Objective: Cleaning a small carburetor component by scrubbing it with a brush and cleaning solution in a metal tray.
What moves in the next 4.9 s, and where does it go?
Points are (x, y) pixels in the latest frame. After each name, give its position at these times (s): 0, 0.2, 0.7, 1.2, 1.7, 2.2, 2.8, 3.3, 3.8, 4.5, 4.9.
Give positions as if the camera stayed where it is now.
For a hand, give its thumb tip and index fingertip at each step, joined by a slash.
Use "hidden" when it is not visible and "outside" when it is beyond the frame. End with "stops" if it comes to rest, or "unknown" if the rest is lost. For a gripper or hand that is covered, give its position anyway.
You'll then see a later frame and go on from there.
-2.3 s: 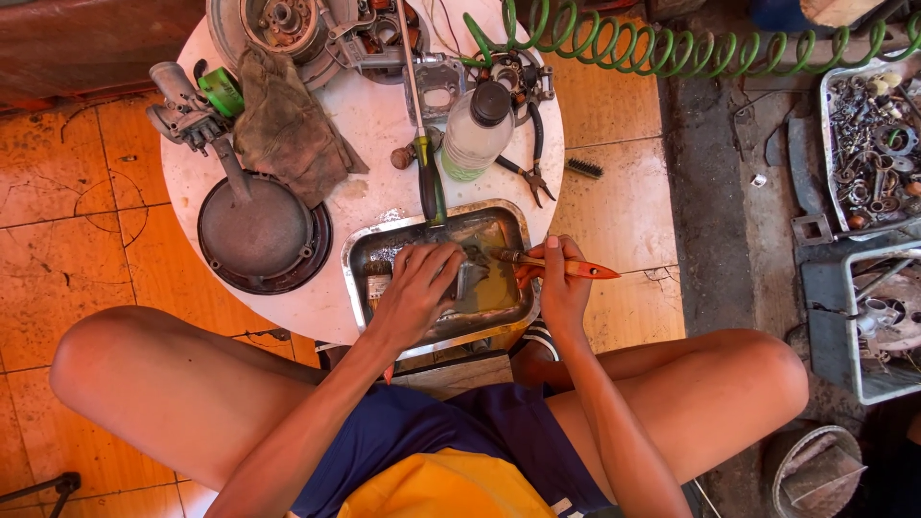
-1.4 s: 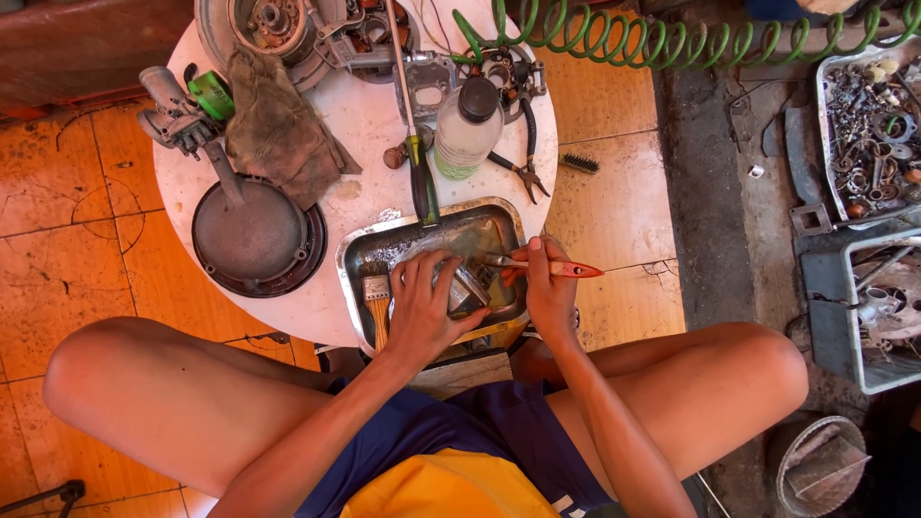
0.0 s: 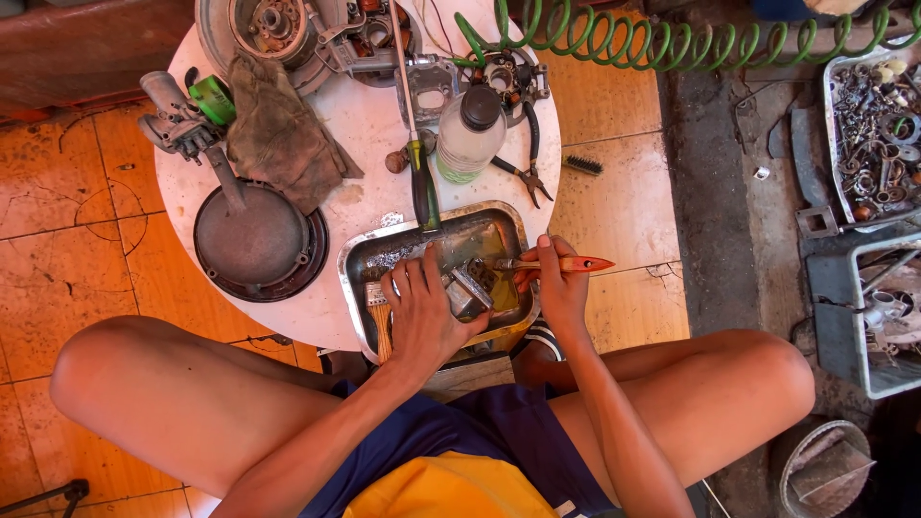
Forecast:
orange-handled paintbrush: (547, 263) (546, 262) (537, 278) (549, 271) (531, 277) (529, 267) (534, 259) (527, 264) (535, 244) (537, 262) (539, 266)
left hand: (488, 315)/(434, 244) (489, 313)/(435, 244) (457, 296)/(455, 258) (487, 307)/(481, 287) (487, 314)/(478, 310) (483, 310)/(481, 314) stops
right hand: (550, 239)/(527, 260) (548, 235)/(527, 257) (519, 250)/(507, 263) (540, 241)/(519, 266) (516, 249)/(497, 277) (519, 237)/(503, 265) (534, 230)/(511, 257) (502, 236)/(506, 269) (517, 215)/(509, 249) (518, 232)/(512, 265) (521, 237)/(513, 271)

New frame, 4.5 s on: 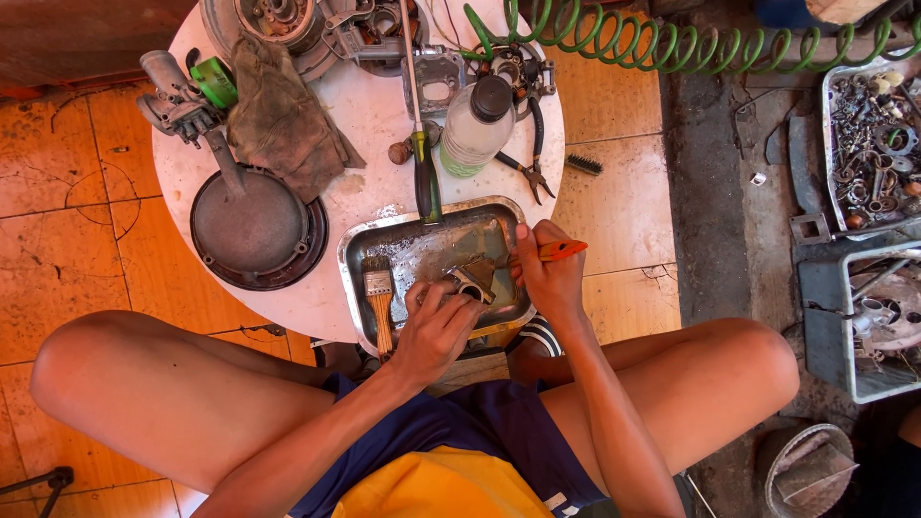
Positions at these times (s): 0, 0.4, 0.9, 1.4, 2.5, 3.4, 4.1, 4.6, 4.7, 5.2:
orange-handled paintbrush: (540, 255) (541, 259) (536, 265) (530, 264) (544, 267) (525, 260) (514, 254) (521, 251) (534, 255) (512, 245)
small metal carburetor component: (466, 285) (465, 285) (467, 286) (468, 287) (465, 282) (434, 265) (435, 258) (443, 263) stops
left hand: (480, 303)/(482, 308) (481, 302)/(482, 305) (482, 302)/(483, 307) (484, 304)/(484, 308) (480, 298)/(482, 303) (413, 256)/(407, 257) (408, 247)/(402, 252) (418, 249)/(410, 253) stops
right hand: (522, 224)/(514, 258) (525, 229)/(516, 263) (513, 237)/(502, 265) (506, 238)/(497, 269) (532, 236)/(514, 266) (518, 236)/(499, 260) (487, 228)/(479, 252) (514, 224)/(503, 253) (528, 223)/(505, 247) (501, 220)/(486, 247)

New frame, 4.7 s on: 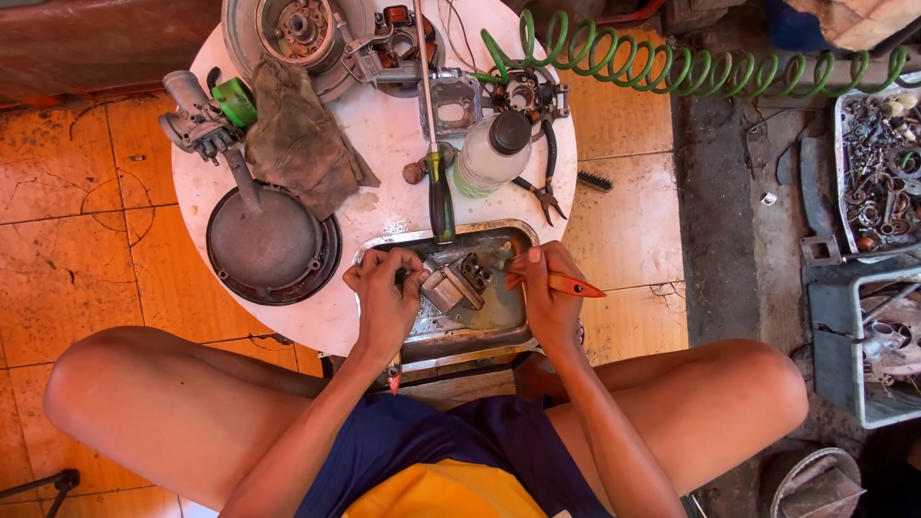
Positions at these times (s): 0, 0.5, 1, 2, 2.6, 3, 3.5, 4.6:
orange-handled paintbrush: (544, 279) (522, 268) (546, 284) (562, 274) (538, 269) (534, 267) (530, 277) (543, 267)
left hand: (430, 269)/(422, 271) (429, 268)/(420, 272) (425, 269)/(417, 271) (421, 280)/(411, 275) (478, 334)/(441, 258) (464, 325)/(428, 258) (471, 333)/(429, 262) (471, 328)/(431, 264)
right hand: (539, 248)/(516, 270) (513, 243)/(496, 268) (550, 255)/(525, 278) (556, 247)/(536, 268) (532, 243)/(510, 265) (524, 244)/(512, 271) (510, 259)/(509, 282) (534, 241)/(518, 270)

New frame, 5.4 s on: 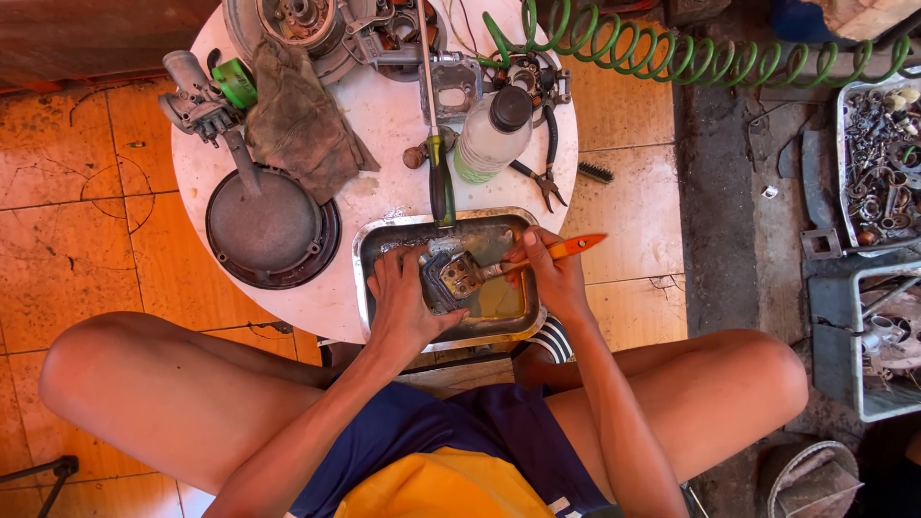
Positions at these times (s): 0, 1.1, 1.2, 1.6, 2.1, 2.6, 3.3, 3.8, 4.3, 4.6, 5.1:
orange-handled paintbrush: (540, 255) (541, 249) (533, 250) (540, 248) (537, 250) (535, 245) (545, 262) (551, 270) (510, 296) (509, 291) (515, 290)
right hand: (530, 233)/(516, 260) (536, 223)/(519, 252) (530, 223)/(511, 249) (538, 222)/(521, 251) (533, 228)/(521, 252) (523, 229)/(518, 241) (520, 239)/(516, 244) (527, 241)/(514, 253) (471, 273)/(471, 280) (476, 271)/(473, 276) (482, 272)/(478, 295)

